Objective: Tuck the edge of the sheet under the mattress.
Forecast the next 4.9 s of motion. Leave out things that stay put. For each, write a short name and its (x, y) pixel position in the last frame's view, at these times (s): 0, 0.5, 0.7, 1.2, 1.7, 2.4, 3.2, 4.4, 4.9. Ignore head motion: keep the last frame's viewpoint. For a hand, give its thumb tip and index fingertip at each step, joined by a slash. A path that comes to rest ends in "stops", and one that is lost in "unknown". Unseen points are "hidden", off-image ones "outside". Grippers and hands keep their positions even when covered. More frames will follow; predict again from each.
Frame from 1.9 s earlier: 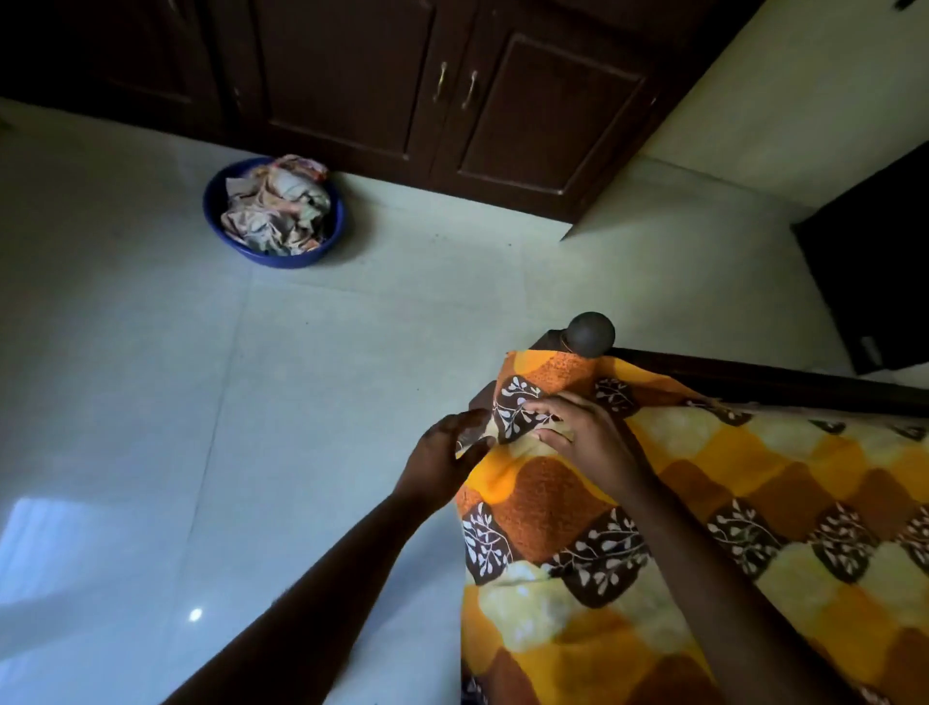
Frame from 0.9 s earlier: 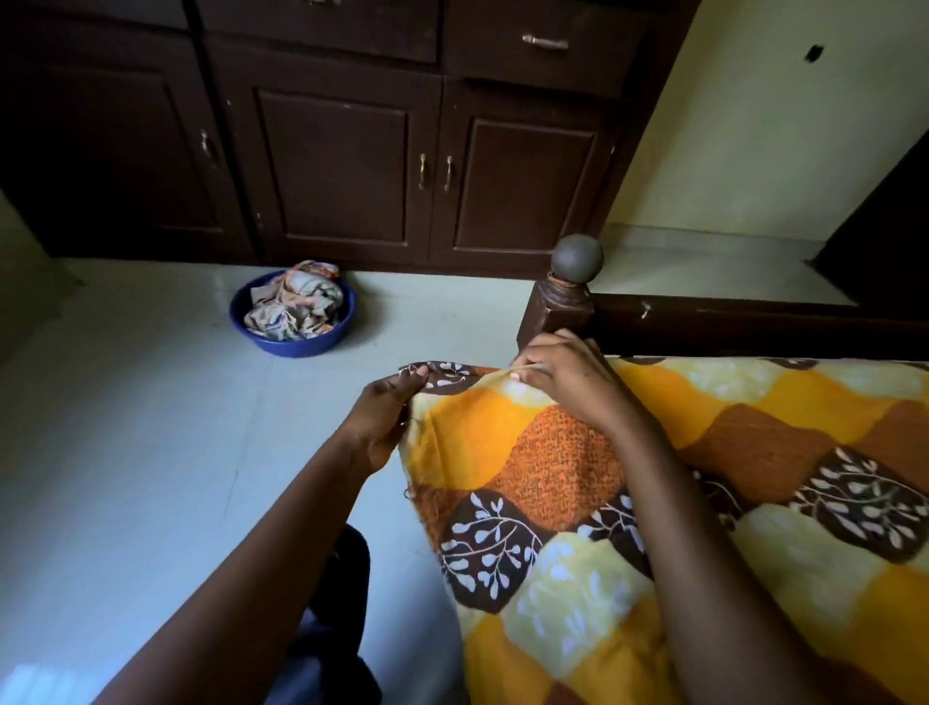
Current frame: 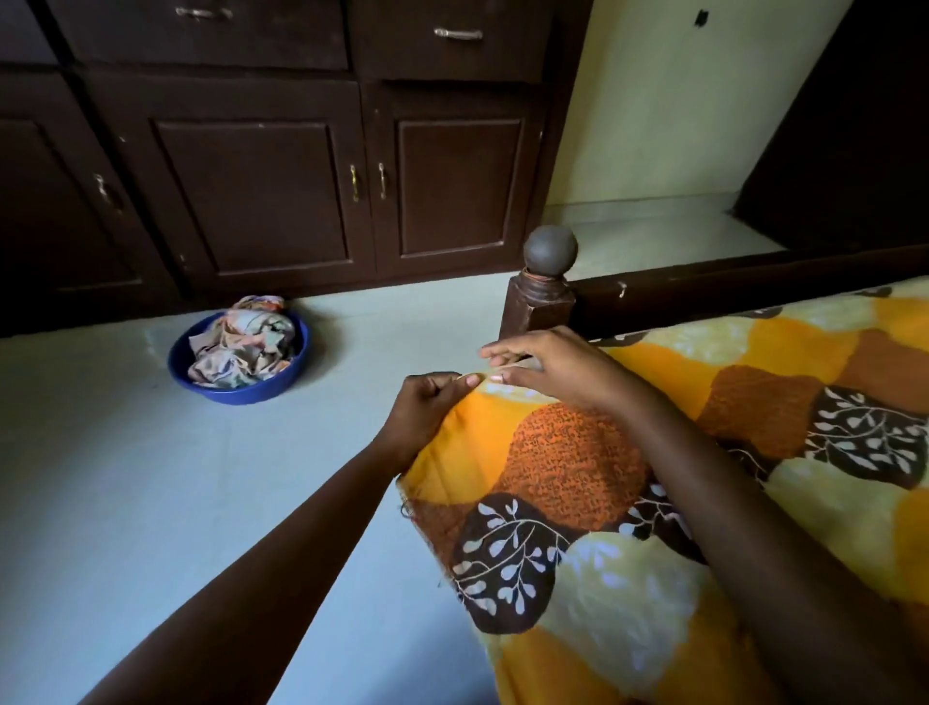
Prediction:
orange and brown patterned bedsheet: (755, 451) (703, 470) (719, 474) (762, 509) (775, 598) (829, 695) (818, 677) (820, 687) outside
left hand: (477, 376)/(458, 415) (449, 390)/(461, 405) (471, 441)/(475, 435) (453, 425)/(468, 442) (478, 432)/(479, 427) (506, 442)/(507, 438) (492, 396)/(543, 419) (494, 445)/(533, 450) (571, 690)/(586, 703)
right hand: (492, 376)/(480, 354) (468, 414)/(480, 415) (474, 417)/(489, 416) (469, 418)/(489, 415) (477, 398)/(476, 389) (553, 604)/(577, 575) (550, 672)/(579, 587) (558, 674)/(579, 572) outside

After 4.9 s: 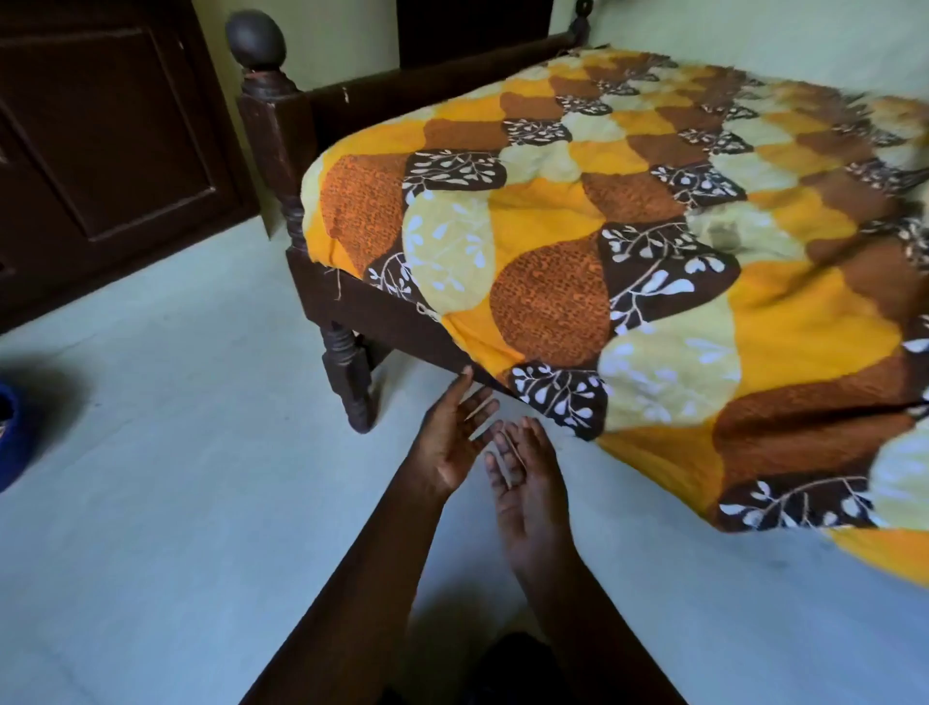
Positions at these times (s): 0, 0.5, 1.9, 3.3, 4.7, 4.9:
orange and brown patterned bedsheet: (697, 233) (760, 250) (744, 209) (772, 234) outside outside
left hand: (474, 373)/(488, 376) (575, 404)/(563, 407) (526, 342)/(591, 360) (423, 305)/(502, 315) (898, 560)/(868, 539) outside
right hand: (532, 416)/(513, 415) (655, 442)/(662, 435) (654, 458)/(653, 479) (628, 388)/(590, 368) outside outside

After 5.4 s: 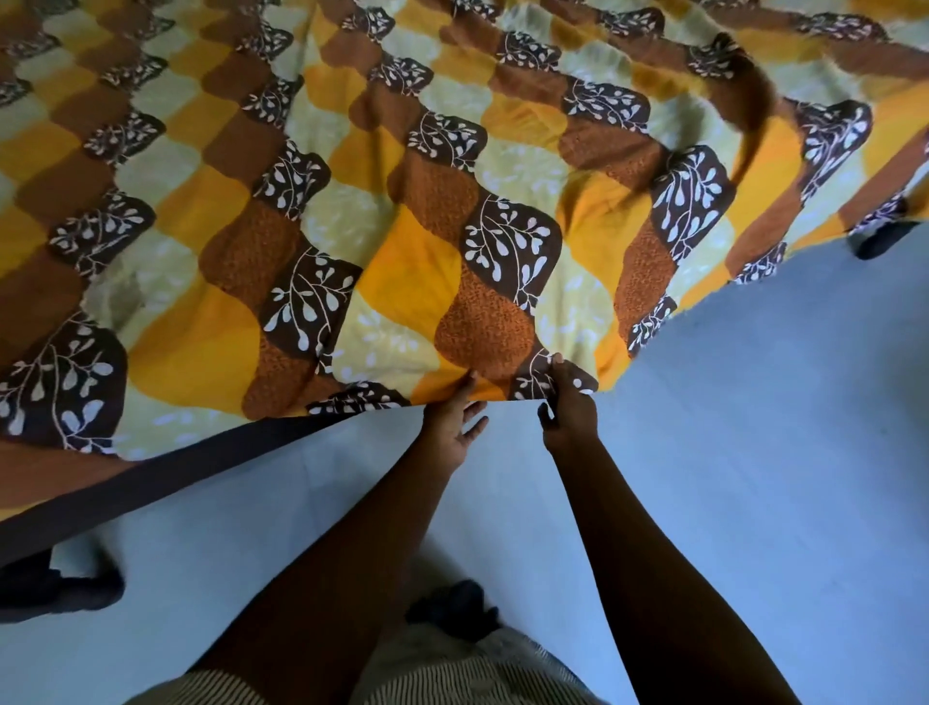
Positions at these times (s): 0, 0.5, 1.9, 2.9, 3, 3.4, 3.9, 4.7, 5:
orange and brown patterned bedsheet: (421, 174) (396, 201) (413, 195) (377, 209) (383, 199) (374, 205) (394, 199) (534, 122) (562, 118)
left hand: (481, 373)/(469, 378) (463, 370)/(467, 377) (391, 384)/(416, 359) (254, 424)/(296, 387) (272, 420)/(307, 399) (233, 407)/(290, 354) (409, 395)/(431, 377) (622, 298)/(606, 311) (631, 279)/(593, 300)
right hand: (551, 354)/(546, 370) (503, 358)/(505, 362) (513, 308)/(479, 295) (393, 342)/(362, 321) (394, 347)/(365, 330) (407, 362)/(382, 352) (493, 381)/(485, 366) (673, 277)/(634, 275) (660, 297)/(655, 307)

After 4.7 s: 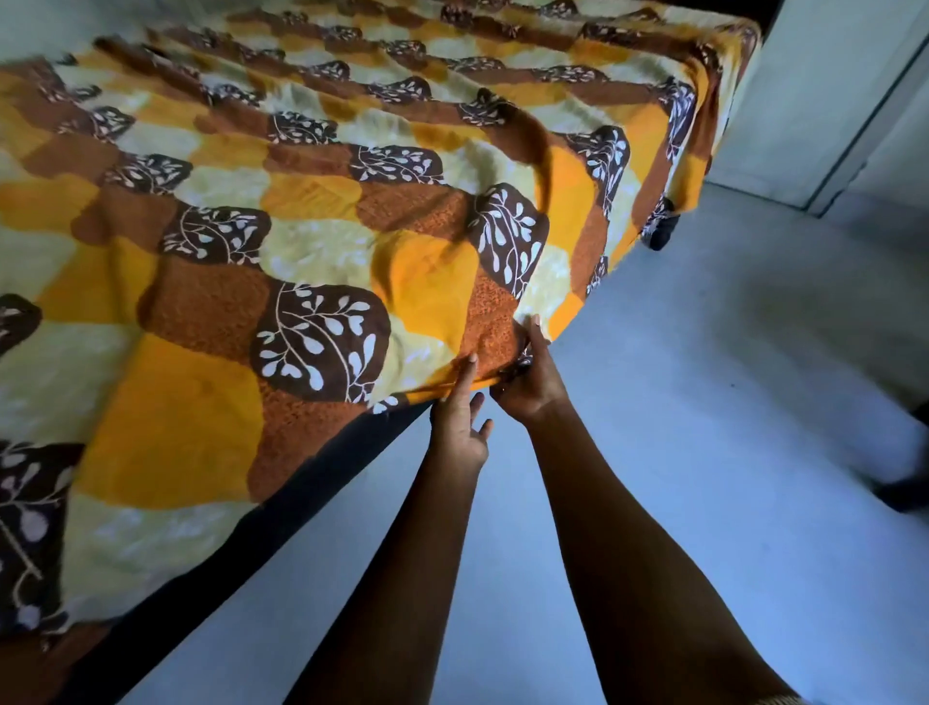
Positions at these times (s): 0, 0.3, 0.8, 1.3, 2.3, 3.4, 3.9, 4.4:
orange and brown patterned bedsheet: (319, 196) (349, 186) (383, 169) (387, 182) (373, 192) (347, 208) (383, 152) (409, 145)
left hand: (482, 355)/(473, 371) (484, 332)/(456, 363) (489, 352)/(506, 347) (436, 339)/(464, 312) (453, 325)/(466, 297) (394, 385)/(399, 362) (531, 297)/(526, 306) (542, 289)/(536, 306)
right hand: (524, 318)/(487, 326) (519, 341)/(519, 354) (542, 347)/(555, 361) (524, 345)/(537, 350) (536, 256)/(491, 263) (472, 303)/(436, 308) (572, 284)/(558, 293) (566, 273)/(562, 275)

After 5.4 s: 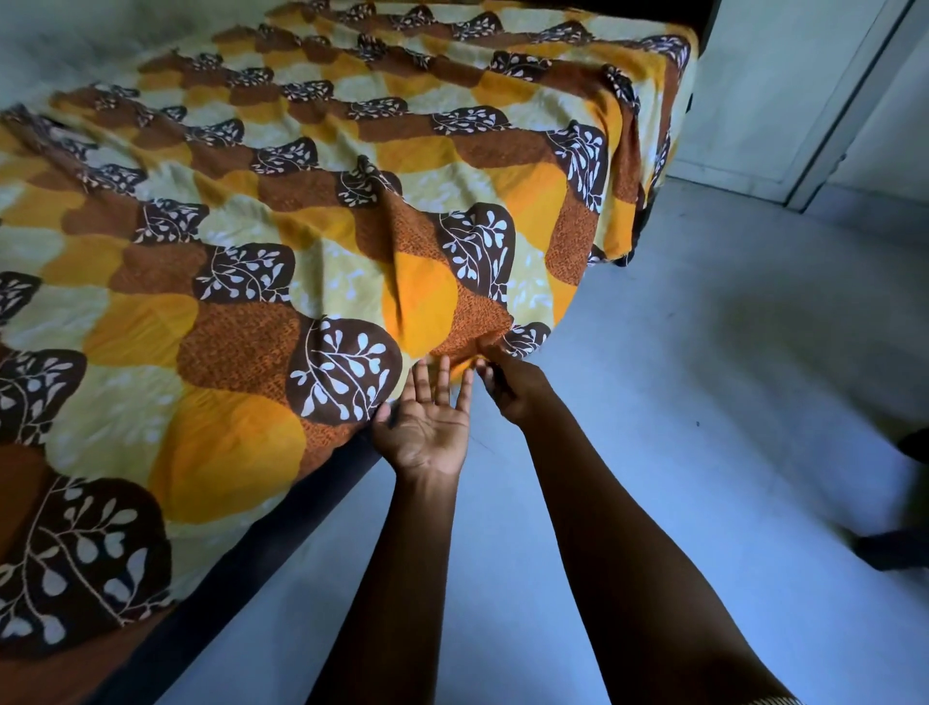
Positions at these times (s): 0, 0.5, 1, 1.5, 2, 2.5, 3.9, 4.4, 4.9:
orange and brown patterned bedsheet: (290, 247) (296, 241) (299, 244) (285, 253) (201, 243) (187, 228) (330, 206) stops
left hand: (393, 391)/(424, 352) (399, 379)/(410, 339) (377, 391)/(400, 367) (363, 393)/(387, 360) (289, 380)/(313, 356) (257, 400)/(264, 364) (425, 80)/(427, 118) outside outside
right hand: (483, 347)/(482, 355) (490, 308)/(443, 307) (472, 338)/(429, 343) (465, 320)/(407, 327) (388, 336)/(358, 343) (258, 333)/(270, 296) outside/(568, 6) outside outside

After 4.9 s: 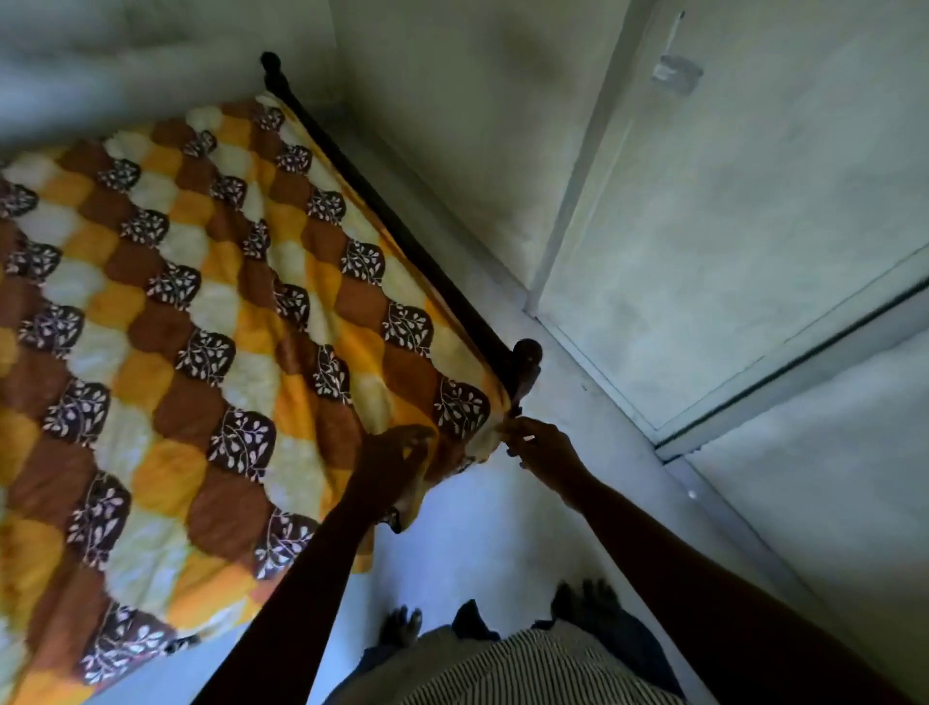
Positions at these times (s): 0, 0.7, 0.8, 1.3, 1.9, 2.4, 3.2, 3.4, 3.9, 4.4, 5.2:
orange and brown patterned bedsheet: (189, 356) (189, 356) (321, 425) (378, 443) (408, 464) (418, 466) (418, 476) (407, 469) (403, 472) (402, 468) (388, 471)
left hand: (430, 437)/(432, 435) (503, 475)/(497, 473) (497, 479)/(492, 477) (480, 465)/(469, 449) (516, 453)/(508, 448) (509, 457)/(494, 440) (473, 456)/(485, 447) (457, 461)/(467, 439) (448, 477)/(461, 442) (441, 480)/(460, 445) (438, 477)/(457, 440)
right hand: (508, 436)/(496, 430) (521, 441)/(518, 430) (506, 448)/(506, 428) (485, 442)/(488, 434) (510, 445)/(507, 445) (510, 422)/(508, 426) (501, 430)/(520, 440) (500, 434)/(507, 438) (501, 438)/(509, 445) (505, 432)/(502, 435) (493, 413)/(472, 410)

